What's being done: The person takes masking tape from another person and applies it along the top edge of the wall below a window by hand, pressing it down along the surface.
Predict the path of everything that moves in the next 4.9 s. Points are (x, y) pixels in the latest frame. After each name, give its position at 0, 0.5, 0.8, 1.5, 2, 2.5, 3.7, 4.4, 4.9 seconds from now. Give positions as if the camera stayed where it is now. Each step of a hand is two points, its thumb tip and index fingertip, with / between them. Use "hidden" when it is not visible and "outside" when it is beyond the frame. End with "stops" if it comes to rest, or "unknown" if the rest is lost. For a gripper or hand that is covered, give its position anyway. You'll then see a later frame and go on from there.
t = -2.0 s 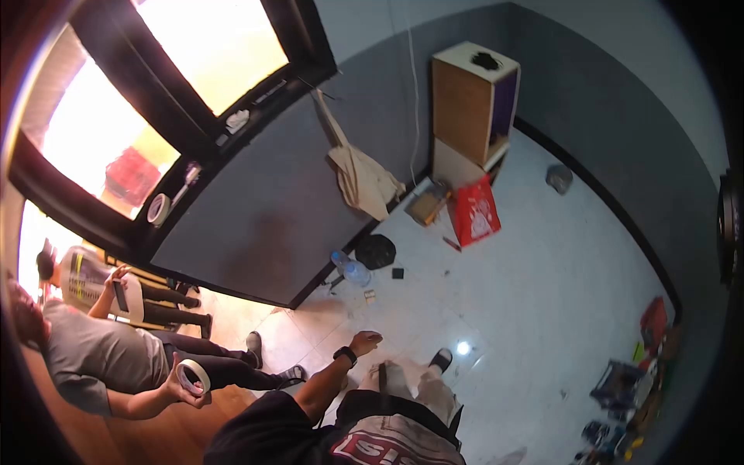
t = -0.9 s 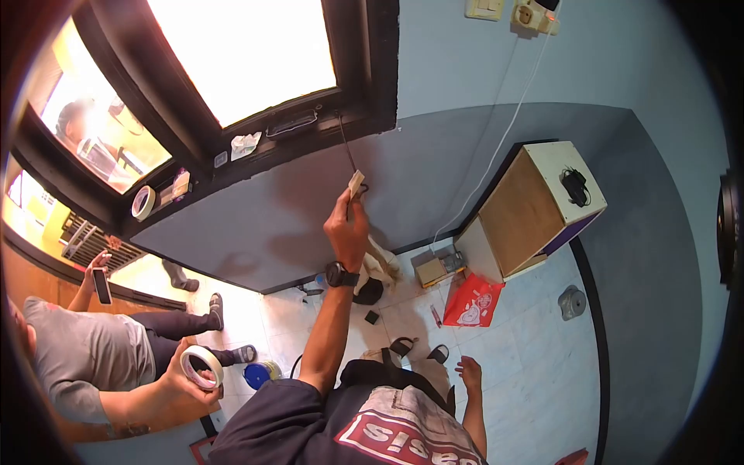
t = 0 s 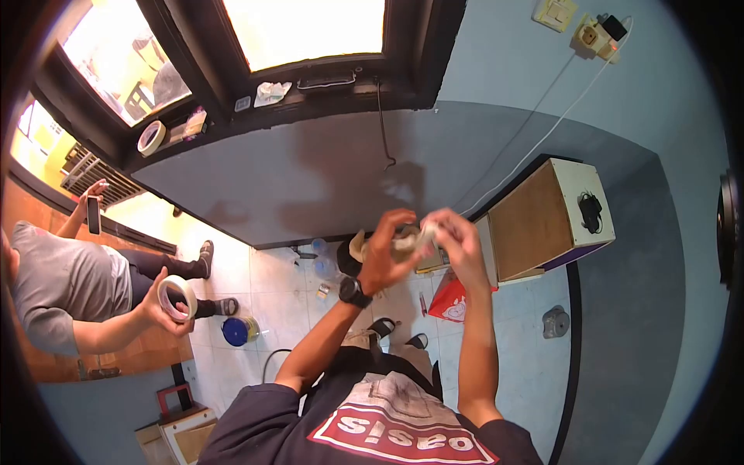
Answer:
cream cloth tote bag: (401, 243) (477, 313) (477, 367) (506, 457) outside outside hidden hidden hidden
left hand: (413, 228)/(412, 215) (514, 301)/(512, 320) (524, 349)/(536, 342) outside outside outside outside outside outside/(416, 463)
right hand: (436, 227)/(426, 225) (460, 330)/(503, 309) (523, 390)/(542, 382) outside outside outside outside outside/(497, 464) (489, 394)/(487, 394)

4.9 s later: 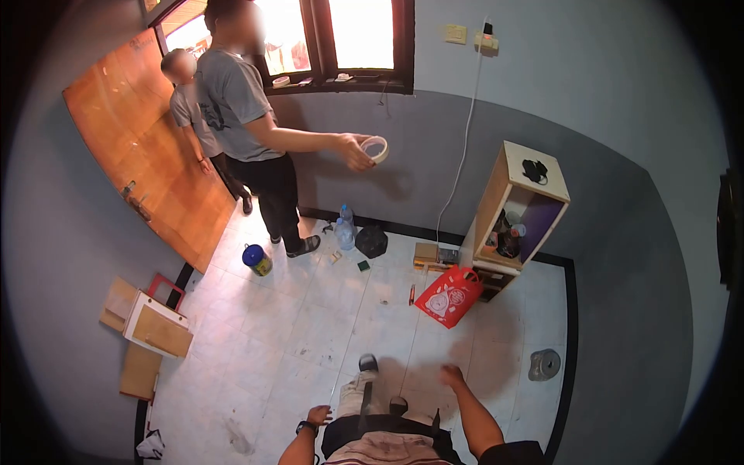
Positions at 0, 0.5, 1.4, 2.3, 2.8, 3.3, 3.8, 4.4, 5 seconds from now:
masking tape roll: (373, 149) (373, 149) (373, 149) (373, 149) (352, 171) (377, 181) (356, 203) (343, 208) (331, 201)
thin metal window hook: (384, 93) (384, 93) (384, 92) (396, 57) hidden hidden hidden hidden hidden
left hand: (330, 405)/(330, 406) (306, 329)/(309, 331) (304, 279)/(307, 282) (307, 278)/(311, 280) (303, 268)/(304, 275) (337, 180)/(338, 175) (332, 131)/(334, 135) (331, 133)/(324, 127) (327, 132)/(319, 129)
right hand: (438, 366)/(438, 368) (410, 307)/(411, 313) (381, 99)/(380, 104) (388, 53)/(402, 43) (349, 129)/(346, 127) (355, 135)/(361, 124) (340, 137)/(344, 128) (338, 131)/(338, 129) (335, 131)/(335, 122)

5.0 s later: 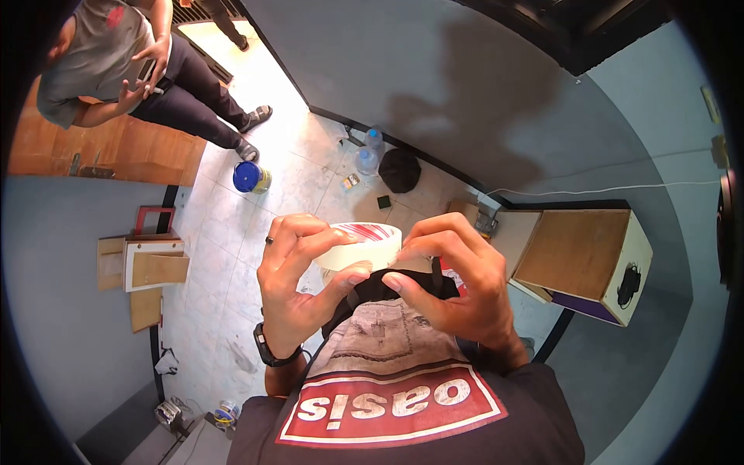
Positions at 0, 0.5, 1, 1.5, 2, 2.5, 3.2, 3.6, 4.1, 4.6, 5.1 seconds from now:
masking tape roll: (358, 248) (352, 246) (361, 242) (367, 215) (348, 197) (260, 119) (163, 10) (161, 5) outside outside outside
left hand: (373, 275)/(346, 239) (379, 281)/(351, 250) (371, 274)/(346, 238) (357, 245)/(339, 221) (344, 208)/(335, 201) (272, 148)/(269, 145) (183, 27)/(180, 25) (187, 9)/(186, 8) outside outside outside
right hand: (398, 277)/(405, 253) (398, 263)/(405, 249) (419, 263)/(422, 242) (380, 263)/(388, 242) (367, 238)/(371, 219) (287, 170)/(288, 152) (190, 39)/(191, 20) (187, 21)/(203, 6) outside outside outside

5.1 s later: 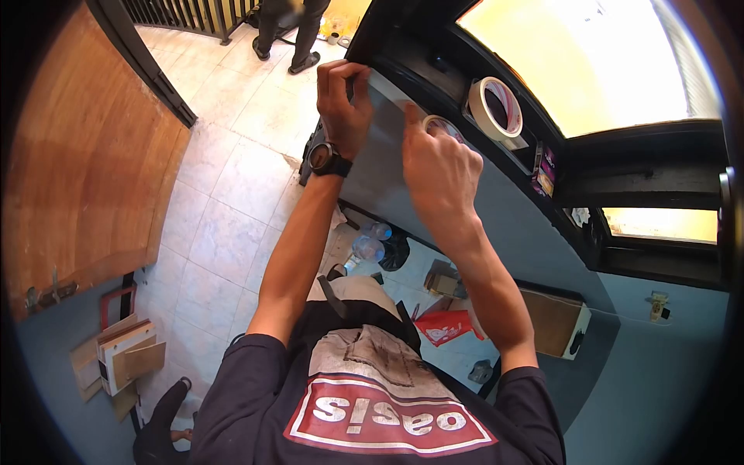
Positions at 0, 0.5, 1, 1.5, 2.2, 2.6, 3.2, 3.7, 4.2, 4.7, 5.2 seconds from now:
masking tape roll: (442, 134) (437, 151) (427, 190) (458, 205) (425, 139) (428, 137) (430, 143) (432, 143) (433, 153) (435, 151) (441, 157)
left hand: (367, 70)/(361, 68) (360, 71)/(355, 69) (393, 92)/(392, 85) (385, 94)/(382, 93) (369, 72)/(368, 69) (367, 72)/(365, 69) (364, 70)/(360, 68) stops
right hand: (417, 142)/(412, 109) (427, 145)/(448, 112) (417, 213)/(430, 211) (445, 209)/(451, 197) (417, 140)/(427, 120) (418, 134)/(422, 118) (419, 140)/(421, 123) (427, 138)/(427, 121) (425, 135)/(425, 114) (431, 131)/(429, 115) (436, 137)/(435, 118)

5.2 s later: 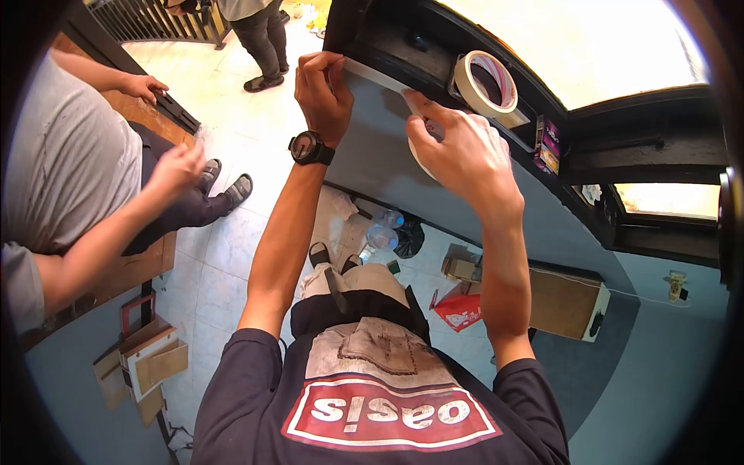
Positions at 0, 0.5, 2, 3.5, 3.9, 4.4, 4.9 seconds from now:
masking tape roll: (430, 141) (428, 124) (425, 126) (429, 124) (431, 125) (427, 129) (437, 138)
left hand: (338, 56)/(335, 56) (345, 61)/(343, 55) (340, 53)/(335, 53) (343, 52)/(329, 53) (356, 83)/(346, 65) (392, 118)/(386, 80) (397, 124)/(406, 91)
right hand: (420, 121)/(420, 100) (416, 119)/(422, 94) (413, 124)/(419, 92) (419, 126)/(420, 91) (420, 127)/(421, 96) (421, 126)/(422, 90) (419, 144)/(430, 94)

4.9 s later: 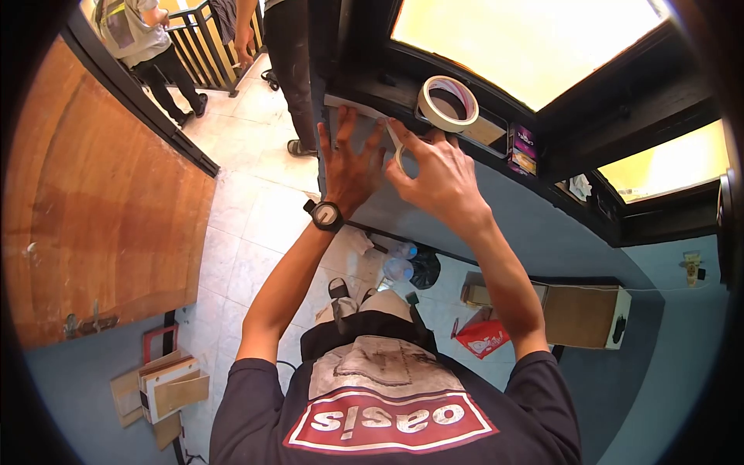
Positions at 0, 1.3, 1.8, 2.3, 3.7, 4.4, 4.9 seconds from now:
masking tape roll: (408, 157) (436, 167) (451, 169) (468, 175) (489, 195) (482, 203) (491, 196)
left hand: (382, 152)/(382, 122) (395, 151)/(384, 114) (403, 155)/(389, 116) (429, 165)/(416, 125) (434, 170)/(436, 164) (420, 145)/(427, 142) (419, 145)/(409, 147)
right hand: (392, 164)/(398, 120) (411, 185)/(441, 170) (446, 202)/(463, 188) (458, 202)/(472, 196) (481, 202)/(495, 201) (474, 218)/(487, 215) (481, 204)/(493, 205)

